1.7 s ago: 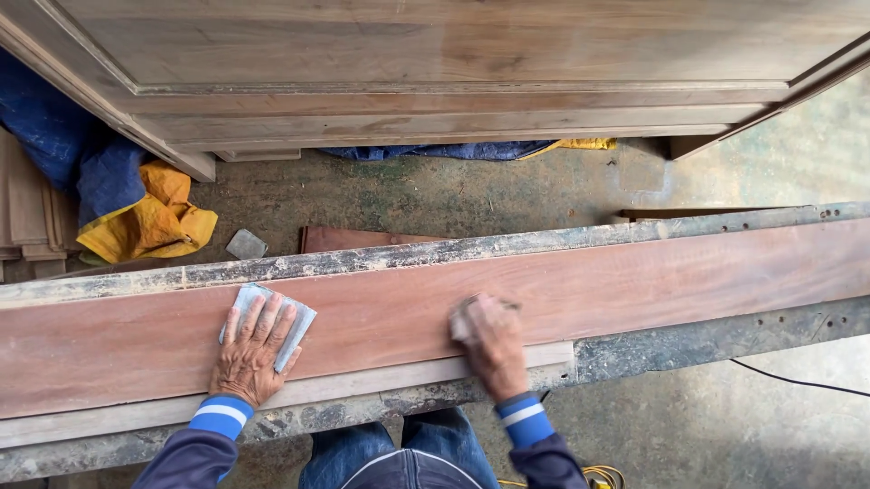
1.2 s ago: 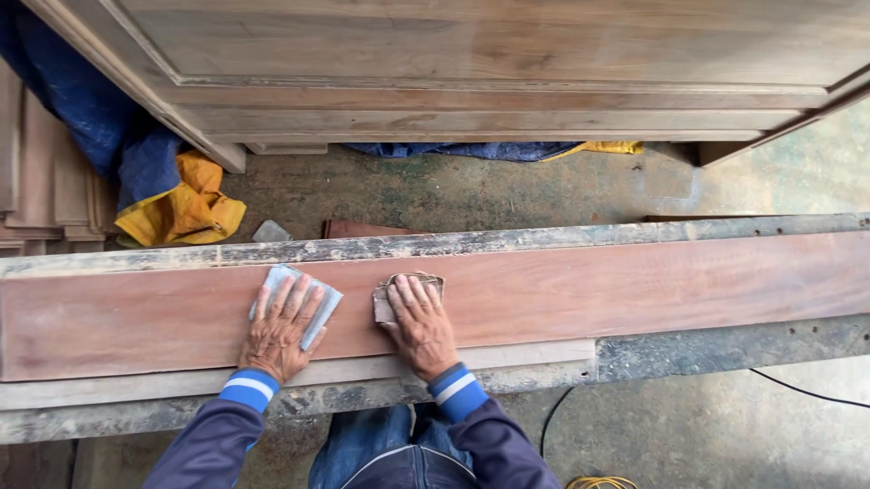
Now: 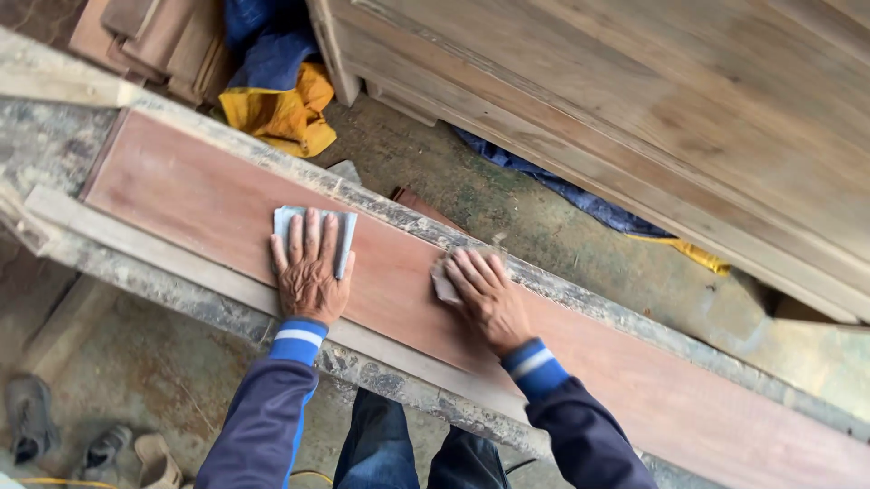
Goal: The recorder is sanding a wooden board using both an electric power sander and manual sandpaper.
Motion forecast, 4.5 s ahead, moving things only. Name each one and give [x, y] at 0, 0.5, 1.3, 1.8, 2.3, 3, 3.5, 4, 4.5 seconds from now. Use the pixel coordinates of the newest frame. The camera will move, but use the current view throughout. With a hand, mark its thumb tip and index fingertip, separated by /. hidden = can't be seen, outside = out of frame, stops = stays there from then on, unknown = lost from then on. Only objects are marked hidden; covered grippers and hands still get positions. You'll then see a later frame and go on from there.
light blue folded sandpaper: [315, 238] [312, 234] [315, 234] [313, 235] [312, 227] [257, 194] [256, 190] stops
worn brown folded sandpaper: [466, 273] [482, 284] [504, 294] [418, 246] [390, 241] [404, 236] [357, 234] [517, 278] [583, 318]
left hand: [351, 255]/[330, 218] [347, 252]/[326, 215] [346, 250]/[326, 213] [346, 251]/[327, 212] [341, 244]/[324, 204] [287, 215]/[273, 173] stops
right hand: [463, 307]/[459, 266] [487, 308]/[467, 274] [502, 316]/[484, 282] [413, 275]/[408, 234] [387, 263]/[391, 227] [388, 251]/[398, 219] [353, 255]/[359, 219] [491, 281]/[509, 261] [554, 307]/[578, 293]

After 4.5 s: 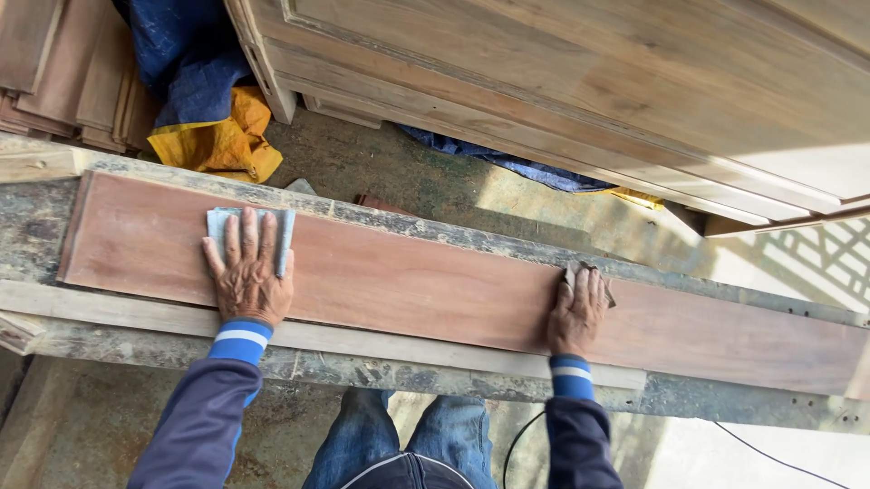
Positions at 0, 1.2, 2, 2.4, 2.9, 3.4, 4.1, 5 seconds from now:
light blue folded sandpaper: [250, 239] [471, 303] [480, 300] [541, 300] [541, 302] [481, 300] stops
worn brown folded sandpaper: [586, 287] [704, 321] [623, 308] [797, 349] [798, 350] [574, 297] [594, 293] [690, 308]
left hand: [289, 252]/[268, 214] [505, 311]/[484, 280] [509, 308]/[487, 277] [571, 313]/[553, 278] [563, 315]/[551, 280] [507, 307]/[490, 276] stops
right hand: [558, 283]/[576, 265] [676, 325]/[695, 306] [613, 321]/[627, 293] [770, 345]/[787, 331] [770, 347]/[789, 334] [561, 316]/[572, 284] [577, 312]/[587, 281] [662, 313]/[682, 294]

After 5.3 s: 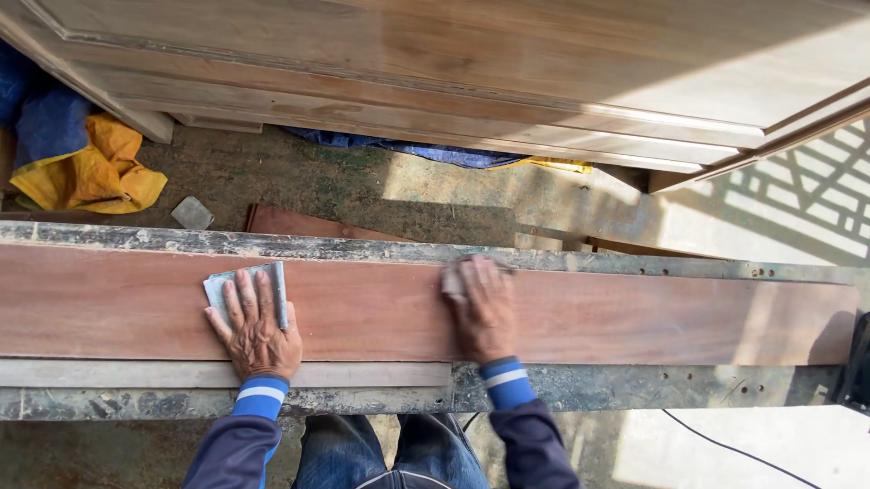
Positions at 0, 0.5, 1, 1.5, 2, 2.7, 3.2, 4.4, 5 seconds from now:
light blue folded sandpaper: [247, 295] [243, 297] [247, 298] [248, 297] [243, 298] [292, 304] [537, 318] [425, 292] [577, 300]
worn brown folded sandpaper: [476, 280] [407, 323] [496, 354] [661, 330] [500, 308] [553, 306] [755, 338] [649, 283] [745, 316]
left hand: [290, 305]/[260, 273] [288, 305]/[257, 273] [292, 306]/[260, 274] [292, 308]/[261, 276] [289, 306]/[256, 274] [342, 310]/[308, 280] [552, 339]/[549, 300] [460, 301]/[436, 269] [594, 327]/[595, 286]
right hand: [461, 293]/[473, 262] [400, 347]/[407, 310] [473, 370]/[488, 340] [632, 320]/[656, 307] [478, 322]/[495, 293] [530, 323]/[548, 294] [729, 337]/[753, 323] [619, 296]/[635, 269] [711, 318]/[730, 299]

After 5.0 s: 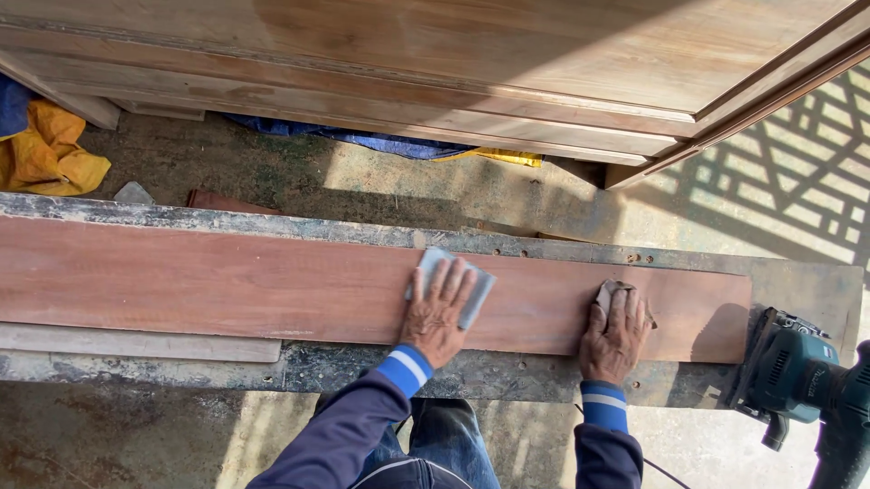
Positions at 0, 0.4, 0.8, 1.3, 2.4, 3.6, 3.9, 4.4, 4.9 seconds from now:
light blue folded sandpaper: [451, 285] [401, 280] [528, 283] [338, 259] stops
worn brown folded sandpaper: [624, 304] [638, 309] [639, 307] [488, 282] [525, 289] [415, 293] [554, 319] [569, 331] [563, 334]
left hand: [470, 313]/[468, 271] [438, 304]/[437, 264] [524, 312]/[545, 273] [365, 278]/[351, 239] stops
right hand: [590, 306]/[612, 287] [609, 310]/[634, 292] [610, 310]/[636, 291] [475, 299]/[488, 268] [489, 296]/[506, 272] [404, 315]/[413, 278] [513, 328]/[534, 303] [531, 338]/[551, 314] [527, 339]/[548, 317]

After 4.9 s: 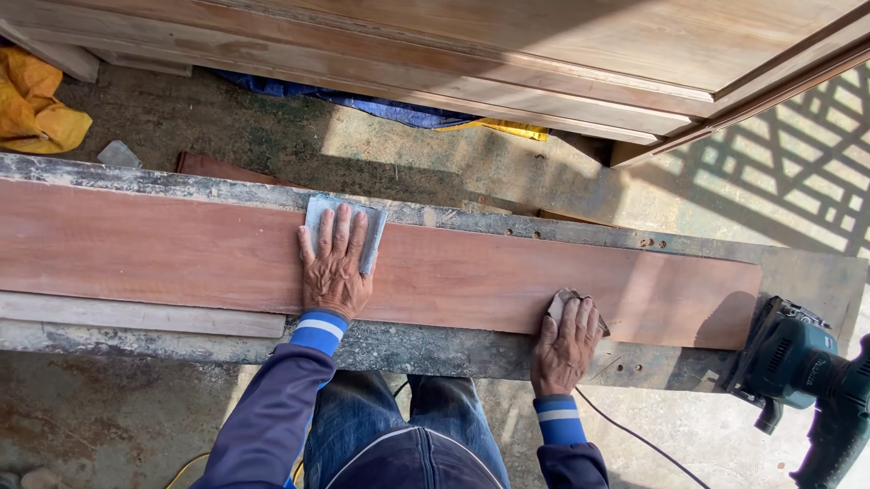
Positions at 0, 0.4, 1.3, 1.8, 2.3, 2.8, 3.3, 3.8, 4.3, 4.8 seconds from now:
light blue folded sandpaper: [344, 231] [346, 233] [339, 231] [208, 242] [196, 247] [200, 242] [237, 261] [559, 301] [501, 290] [445, 283]
worn brown folded sandpaper: [576, 314] [514, 330] [381, 315] [491, 318] [424, 321] [414, 319] [451, 299] [653, 301] stops
left hand: [374, 254]/[361, 213] [375, 255]/[363, 214] [352, 261]/[350, 217] [247, 264]/[230, 222] [208, 281]/[225, 246] [205, 274]/[225, 238] [230, 289]/[263, 264] [530, 327]/[577, 308] [472, 315]/[521, 300] [440, 312]/[477, 290]
right hand: [539, 319]/[561, 296] [494, 349]/[508, 318] [378, 339]/[382, 302] [457, 325]/[482, 301] [385, 324]/[412, 304] [384, 320]/[413, 302] [424, 304]/[451, 284] [626, 295]/[650, 283] [622, 300]/[655, 287] [622, 302]/[654, 289]

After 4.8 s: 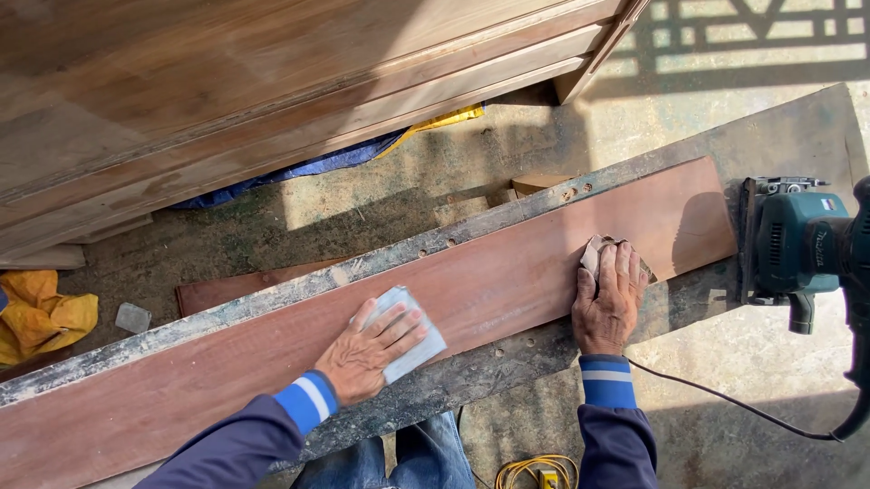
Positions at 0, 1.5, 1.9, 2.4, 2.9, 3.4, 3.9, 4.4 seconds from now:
light blue folded sandpaper: [401, 333] [33, 429] [40, 419] [64, 417] [59, 419] [60, 415] [50, 425] [403, 343]
worn brown folded sandpaper: [614, 261] [339, 330] [292, 338] [211, 341] [199, 381] [267, 366] [358, 356] [491, 291]
left hand: [408, 362]/[433, 326] [74, 454]/[66, 411] [69, 443]/[62, 403] [79, 445]/[77, 402] [83, 444]/[78, 404] [82, 442]/[81, 401] [78, 449]/[74, 407] [388, 375]/[414, 344]
right hand: [582, 273]/[608, 247] [313, 346]/[337, 314] [271, 354]/[288, 319] [200, 359]/[213, 319] [190, 397]/[203, 355] [245, 387]/[267, 351] [328, 374]/[353, 344] [464, 295]/[494, 273]

